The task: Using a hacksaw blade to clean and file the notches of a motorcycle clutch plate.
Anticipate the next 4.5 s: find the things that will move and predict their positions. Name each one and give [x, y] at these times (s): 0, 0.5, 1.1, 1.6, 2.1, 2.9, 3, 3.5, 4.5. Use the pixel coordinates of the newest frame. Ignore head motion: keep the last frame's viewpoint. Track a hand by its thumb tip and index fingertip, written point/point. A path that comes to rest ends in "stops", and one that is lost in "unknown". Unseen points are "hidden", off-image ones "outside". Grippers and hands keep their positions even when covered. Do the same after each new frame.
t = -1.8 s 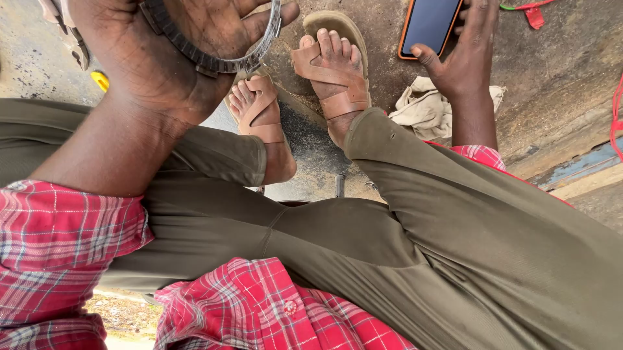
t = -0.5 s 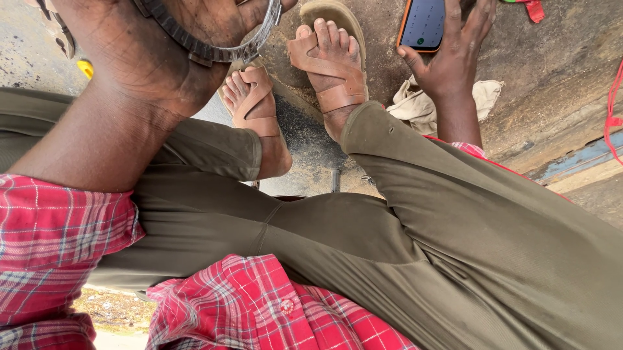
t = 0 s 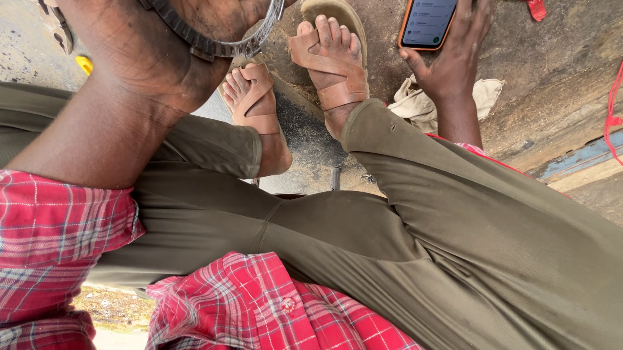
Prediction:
black notched clutch plate ring: [211, 8] [215, 7] [208, 11] [171, 22] [66, 59] outside [50, 155] outside outside
broad hacksaw blade with orange-yellow end: hidden [471, 62] [469, 45] [519, 45] [465, 157] [181, 330] [172, 342] outside outside
left hand: outside outside outside outside outside outside/[14, 54] outside/[37, 41] outside unknown
right hand: [408, 61]/[467, 2] [399, 71]/[453, 13] [435, 45]/[487, 10] [528, 22]/[536, 13] [383, 149]/[398, 72] [173, 226]/[90, 230] [167, 235]/[78, 247] [128, 264]/outside [121, 263]/[52, 257]

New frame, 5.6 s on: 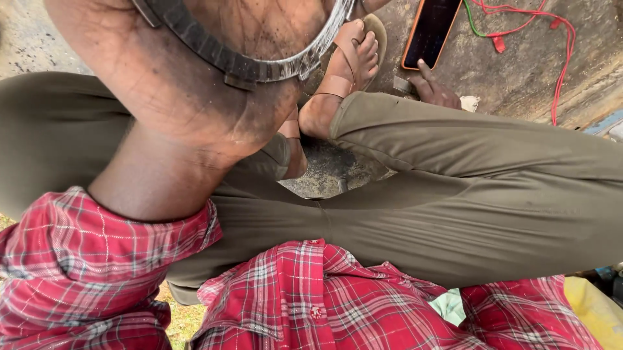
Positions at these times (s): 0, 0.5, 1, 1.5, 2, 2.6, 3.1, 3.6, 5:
black notched clutch plate ring: [248, 15] [255, 14] [325, 16] [318, 14] [323, 28] [306, 20] [307, 7] [280, 11] [296, 26]
broad hacksaw blade with orange-yellow end: [421, 91] [518, 70] [485, 98] [385, 183] [388, 194] [375, 170] [381, 175] [381, 172] [435, 197]
left hand: [192, 44]/[253, 34] [177, 58]/[243, 52] outside outside outside outside outside outside [307, 33]/outside
right hand: [411, 94]/[418, 77] [506, 62]/[515, 51] unknown

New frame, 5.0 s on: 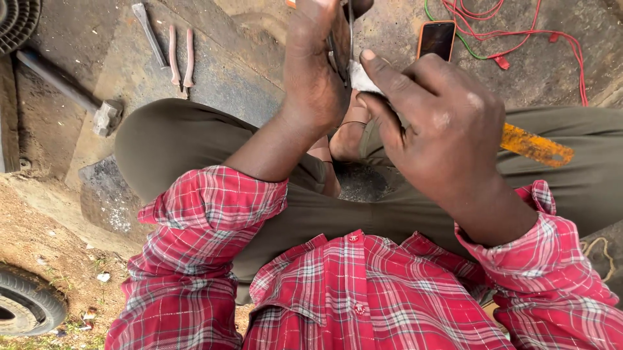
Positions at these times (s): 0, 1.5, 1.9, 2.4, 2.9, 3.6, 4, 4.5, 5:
black notched clutch plate ring: [341, 34] [342, 13] [347, 19] [348, 19] [351, 18] [331, 19] [333, 16] [318, 29] [327, 18]
broad hacksaw blade with orange-yellow end: [458, 117] [468, 105] [453, 119] [428, 126] [420, 127] [411, 122] [420, 118] stops
left hand: [349, 37]/outside outside outside outside outside [242, 12]/outside [249, 17]/outside [253, 44]/[298, 16] [268, 29]/outside
right hand: [365, 101]/[364, 58] [380, 101]/[391, 55] [364, 109]/[367, 77] [359, 112]/[365, 81] [355, 113]/[363, 81] [359, 112]/[367, 81] [367, 112]/[376, 80] [377, 110]/[381, 82] [386, 92]/[394, 62]

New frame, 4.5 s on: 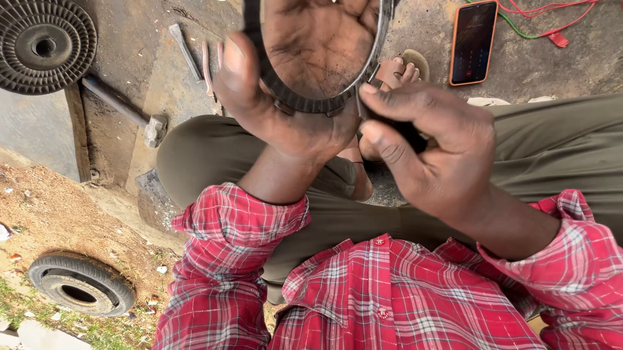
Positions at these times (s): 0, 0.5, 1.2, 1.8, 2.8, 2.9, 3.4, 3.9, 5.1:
black notched clutch plate ring: [317, 42] [311, 42] [306, 44] [304, 49] [325, 60] [327, 59] [335, 51] [346, 56] [345, 66]
broad hacksaw blade with orange-yellow end: [414, 135] [409, 136] [405, 137] [406, 141] [448, 129] [446, 140] [445, 139] [439, 139] [424, 139]
left hand: [255, 64]/[296, 32] [255, 60]/[327, 1] [214, 60]/outside [215, 61]/outside [274, 67]/outside [273, 66]/outside [256, 51]/outside [271, 50]/outside [281, 41]/[372, 6]
right hand: [366, 129]/[368, 101] [371, 112]/[376, 82] [366, 122]/[365, 94] [355, 128]/[352, 99] [357, 124]/[353, 106] [355, 126]/[348, 106] [361, 130]/[359, 95] [353, 137]/[349, 106] [340, 148]/[335, 120]

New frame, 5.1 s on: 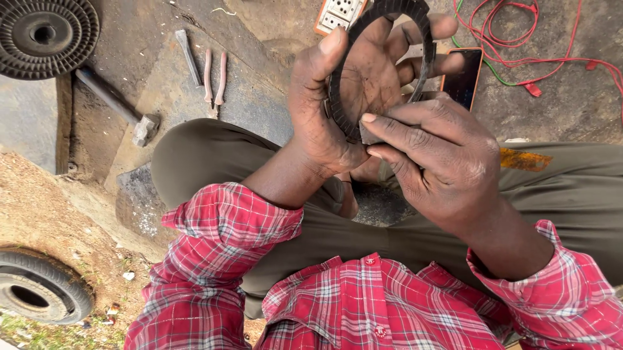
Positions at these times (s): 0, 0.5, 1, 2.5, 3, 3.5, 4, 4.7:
black notched clutch plate ring: [380, 70] [371, 68] [384, 75] [381, 75] [383, 78] [389, 74] [394, 84] [400, 95]
broad hacksaw blade with orange-yellow end: [453, 146] [444, 163] [433, 157] [420, 146] [437, 166] [463, 158] [456, 160] [458, 162]
left hand: [325, 35]/[410, 17] [299, 23]/outside [311, 40]/[398, 17] [310, 38]/[386, 27] [323, 36]/[405, 27] [336, 25]/[426, 11] [351, 26]/[432, 42] [375, 39]/[443, 63]
right hand: [365, 149]/[367, 118] [375, 151]/[386, 107] [373, 155]/[383, 119] [378, 149]/[384, 125] [374, 162]/[380, 127] [377, 159]/[374, 121] [369, 160]/[373, 129] [370, 164]/[373, 136]

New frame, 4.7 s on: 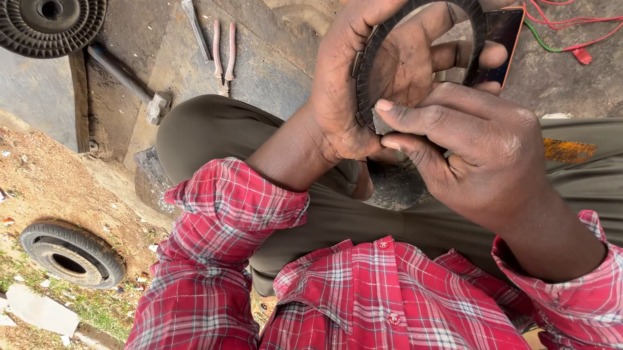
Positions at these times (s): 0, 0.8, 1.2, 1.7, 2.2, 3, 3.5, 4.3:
black notched clutch plate ring: [419, 62] [429, 60] [423, 58] [419, 58] [416, 58] [421, 52] [405, 54] [378, 34]
broad hacksaw blade with orange-yellow end: [482, 137] [497, 149] [501, 148] [495, 150] [483, 147] [483, 150] [470, 155] [478, 137]
left hand: outside/[470, 22] outside outside outside/[471, 10] outside/[466, 0] outside outside outside
right hand: [382, 140]/[385, 108] [391, 143]/[394, 114] [389, 145]/[391, 115] [384, 145]/[385, 114] [376, 150]/[376, 119] [377, 135]/[379, 98] [374, 138]/[378, 104] [389, 114]/[393, 78]

